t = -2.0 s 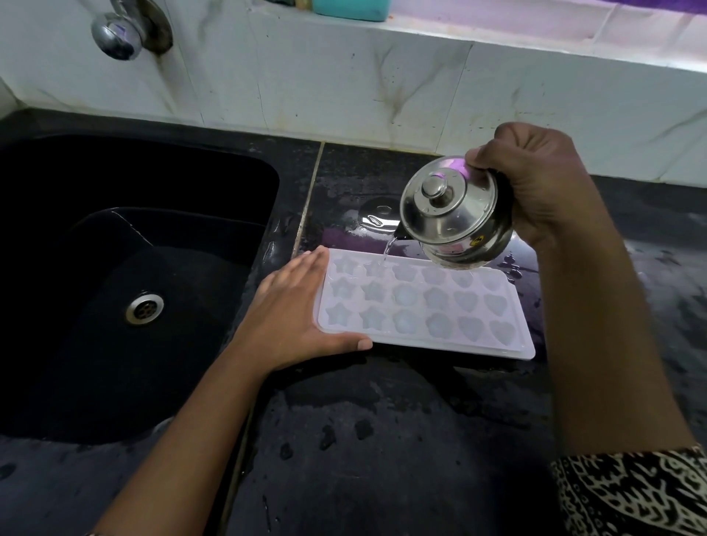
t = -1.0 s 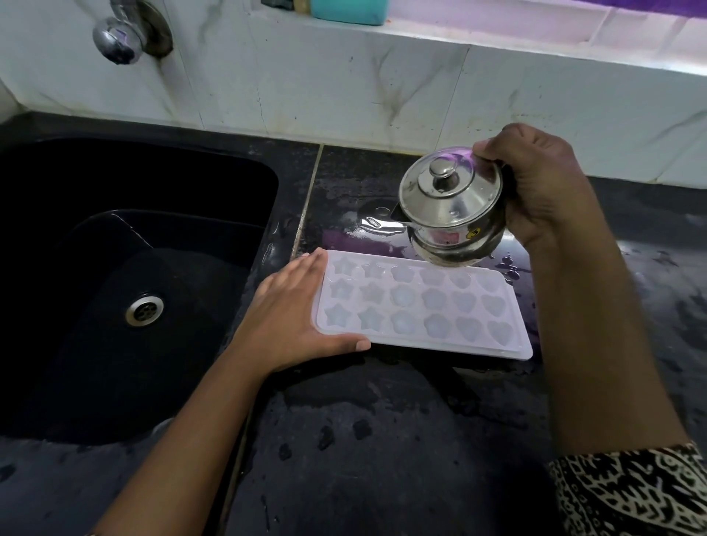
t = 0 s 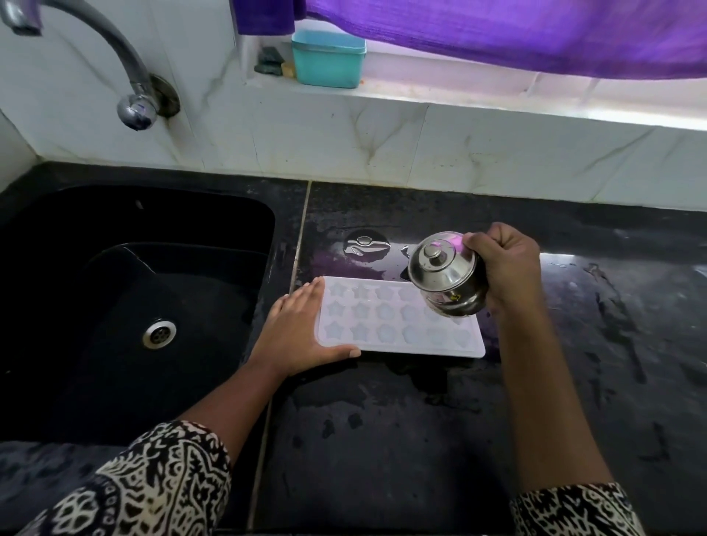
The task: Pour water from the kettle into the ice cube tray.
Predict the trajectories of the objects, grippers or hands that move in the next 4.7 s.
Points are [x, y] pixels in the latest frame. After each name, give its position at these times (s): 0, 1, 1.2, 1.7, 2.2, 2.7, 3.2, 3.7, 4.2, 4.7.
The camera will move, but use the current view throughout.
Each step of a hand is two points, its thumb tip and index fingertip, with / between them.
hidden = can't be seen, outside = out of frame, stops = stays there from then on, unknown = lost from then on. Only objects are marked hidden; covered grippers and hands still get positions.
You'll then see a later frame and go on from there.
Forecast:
small steel kettle with lid: [450, 273] [454, 270] [451, 268] [451, 268] [452, 261] [452, 265] [454, 269] [471, 278] [476, 279] [478, 277]
right hand: [463, 234]/[490, 251] [467, 234]/[490, 252] [465, 232]/[488, 250] [465, 232]/[491, 246] [469, 223]/[495, 238] [464, 229]/[489, 243] [472, 234]/[495, 248] [487, 243]/[511, 257] stops

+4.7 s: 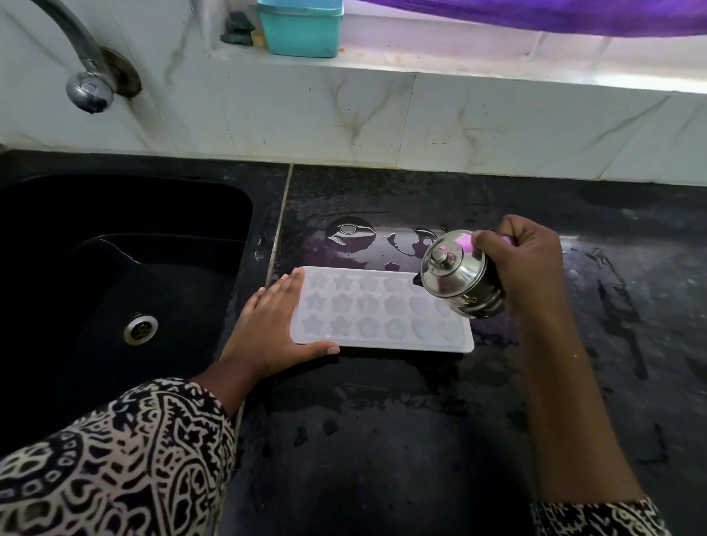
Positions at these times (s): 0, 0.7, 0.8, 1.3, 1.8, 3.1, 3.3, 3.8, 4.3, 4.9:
small steel kettle with lid: [463, 273] [462, 272] [463, 272] [480, 275] [491, 282] [495, 274] [495, 274] [500, 272] [518, 290] [519, 290]
right hand: [475, 232]/[502, 253] [475, 233]/[505, 248] [476, 231]/[505, 249] [501, 238]/[529, 253] [508, 242]/[533, 262] [513, 234]/[539, 255] [515, 235]/[542, 254] [526, 234]/[546, 254] [539, 254]/[569, 271] [537, 254]/[561, 270]

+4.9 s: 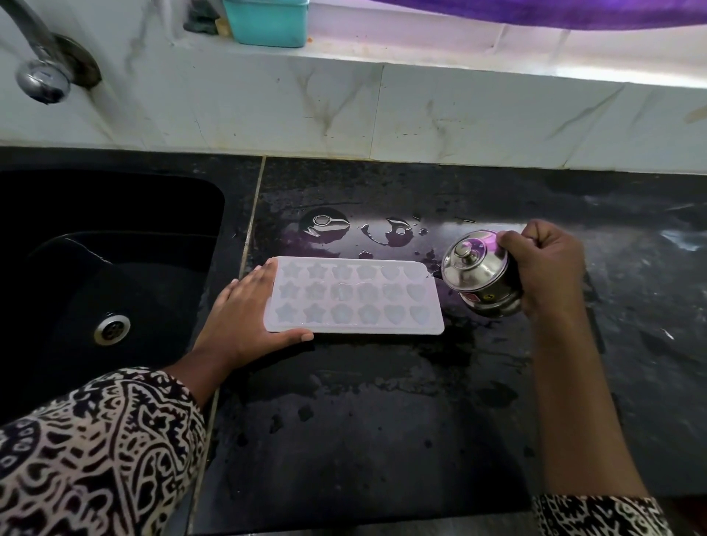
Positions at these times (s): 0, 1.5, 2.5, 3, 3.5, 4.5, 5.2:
small steel kettle with lid: [483, 272] [487, 263] [401, 258] [341, 268] [334, 269] [334, 264] [338, 264]
right hand: [498, 237]/[520, 252] [505, 228]/[529, 243] [421, 222]/[441, 234] [351, 231]/[373, 245] [341, 232]/[363, 248] [344, 223]/[362, 236] [356, 222]/[376, 235]

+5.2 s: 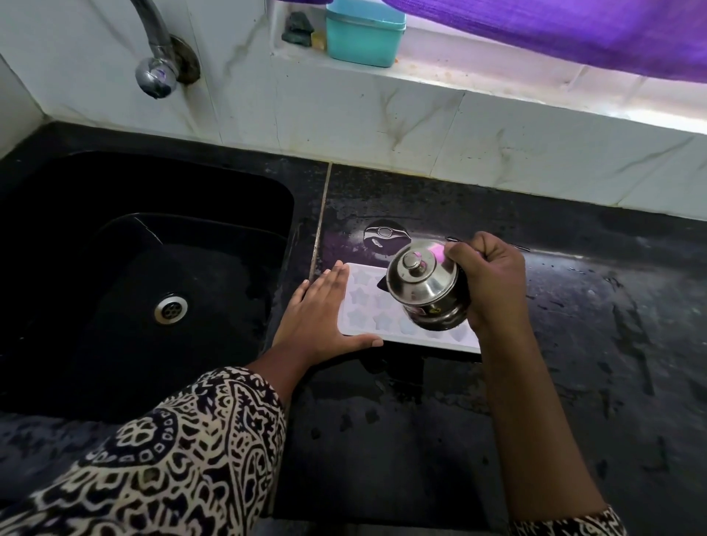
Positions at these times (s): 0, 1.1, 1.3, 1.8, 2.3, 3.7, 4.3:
small steel kettle with lid: [428, 284] [449, 295] [452, 296] [456, 293] [456, 291] [483, 301] [489, 297]
right hand: [447, 247]/[472, 263] [462, 261]/[482, 276] [466, 262]/[486, 279] [469, 257]/[488, 273] [469, 254]/[495, 270] [502, 266]/[526, 283] [510, 263]/[533, 280]

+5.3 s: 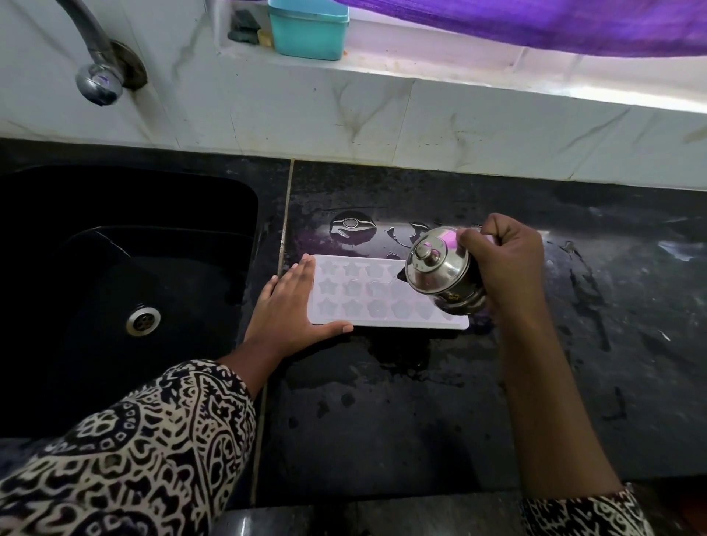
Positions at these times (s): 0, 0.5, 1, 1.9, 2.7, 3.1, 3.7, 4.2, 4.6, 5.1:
small steel kettle with lid: [444, 270] [443, 270] [443, 271] [464, 279] [472, 282] [472, 281] [472, 279] [472, 279] [475, 277] [494, 283]
right hand: [461, 233]/[484, 248] [458, 233]/[478, 248] [457, 236]/[481, 251] [485, 245]/[510, 257] [487, 246]/[511, 263] [488, 245]/[513, 261] [484, 244]/[509, 259] [487, 243]/[515, 258] [498, 243]/[521, 259] [517, 251]/[544, 266]

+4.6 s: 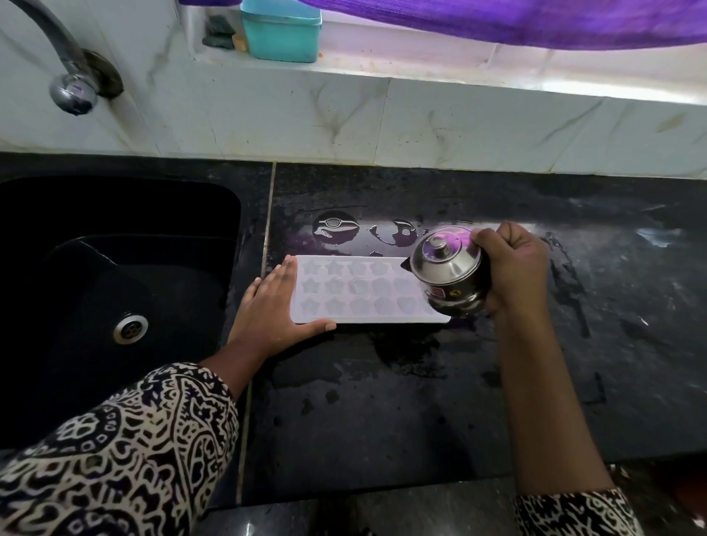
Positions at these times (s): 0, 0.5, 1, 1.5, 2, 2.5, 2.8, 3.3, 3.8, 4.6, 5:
small steel kettle with lid: [450, 270] [469, 275] [474, 280] [471, 280] [473, 276] [475, 273] [476, 271] [472, 269] [451, 275] [484, 278] [493, 284]
right hand: [471, 236]/[491, 251] [490, 243]/[514, 257] [490, 250]/[515, 264] [484, 250]/[508, 266] [489, 242]/[508, 257] [490, 238]/[513, 253] [491, 235]/[515, 250] [492, 236]/[518, 249] [457, 241]/[479, 255] [504, 245]/[528, 260] [506, 255]/[534, 268]

